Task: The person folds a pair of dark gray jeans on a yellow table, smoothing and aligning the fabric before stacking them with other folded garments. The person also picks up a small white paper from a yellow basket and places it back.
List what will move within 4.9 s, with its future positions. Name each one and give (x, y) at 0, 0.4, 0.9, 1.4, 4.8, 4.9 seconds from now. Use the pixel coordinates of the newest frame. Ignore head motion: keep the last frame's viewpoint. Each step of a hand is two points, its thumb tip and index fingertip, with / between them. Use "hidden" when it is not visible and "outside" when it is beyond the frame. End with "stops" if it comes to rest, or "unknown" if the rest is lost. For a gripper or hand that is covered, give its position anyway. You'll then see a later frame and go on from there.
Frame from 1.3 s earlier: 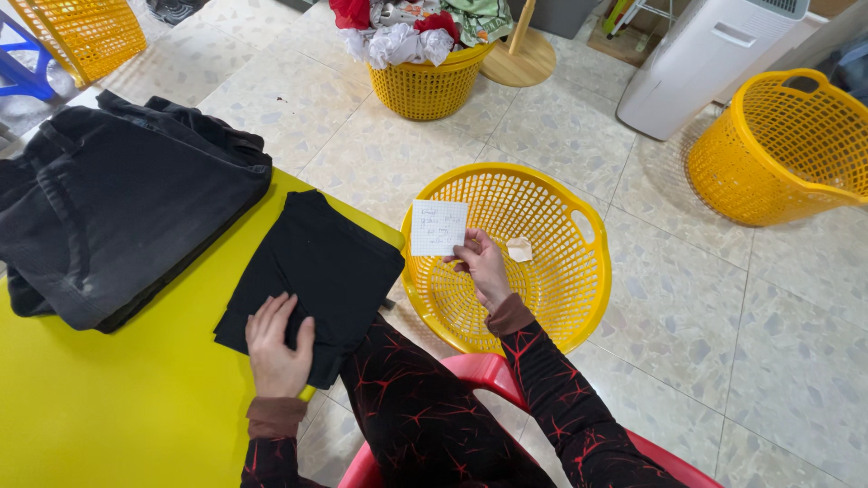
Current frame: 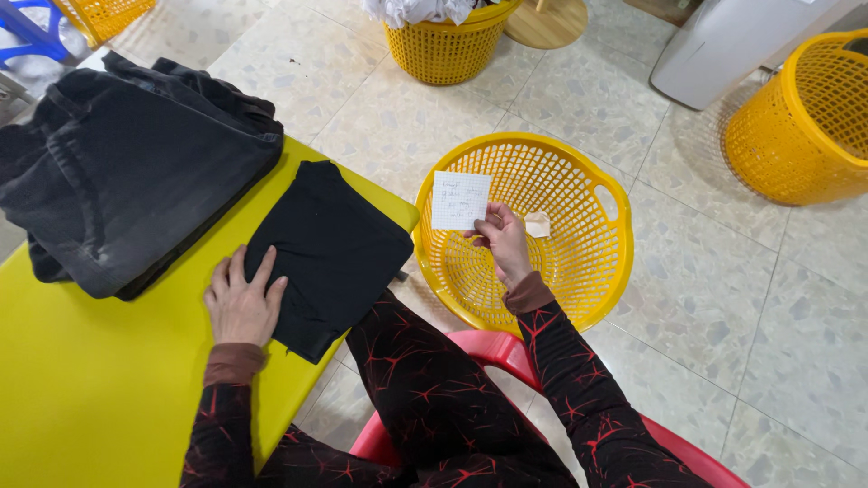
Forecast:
small white paper note: (460, 201) (459, 199) (460, 197) (462, 203) (494, 243) (494, 243)
folded black garment: (327, 258) (314, 266) (307, 267) (300, 266) stops
left hand: (283, 282)/(273, 252) (271, 285)/(253, 245) (310, 187)/(300, 181) (304, 188)/(286, 169) (290, 428)/(216, 416) (290, 424)/(219, 413)
right hand: (478, 223)/(479, 212) (474, 220)/(477, 208) (477, 217)/(479, 207) (478, 224)/(481, 214) (442, 337)/(442, 300) (448, 331)/(447, 295)

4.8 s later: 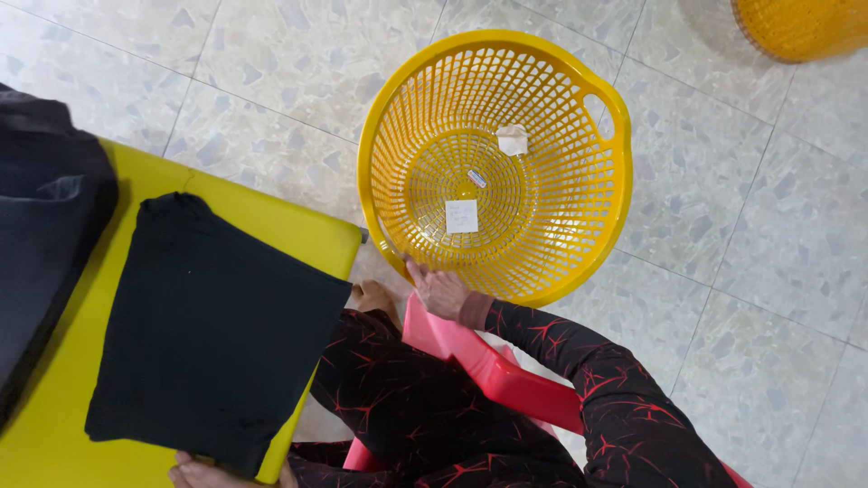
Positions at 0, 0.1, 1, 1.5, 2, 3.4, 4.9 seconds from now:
left hand: (274, 431)/(183, 462) (274, 428)/(185, 461) (297, 400)/(202, 388) (334, 372)/(299, 334) (346, 338)/(327, 320) (243, 378)/(109, 335) outside
right hand: (417, 288)/(410, 248) (422, 280)/(415, 241) (374, 239)/(358, 205) (341, 274)/(302, 225) (379, 280)/(338, 233) (343, 356)/(310, 267) outside

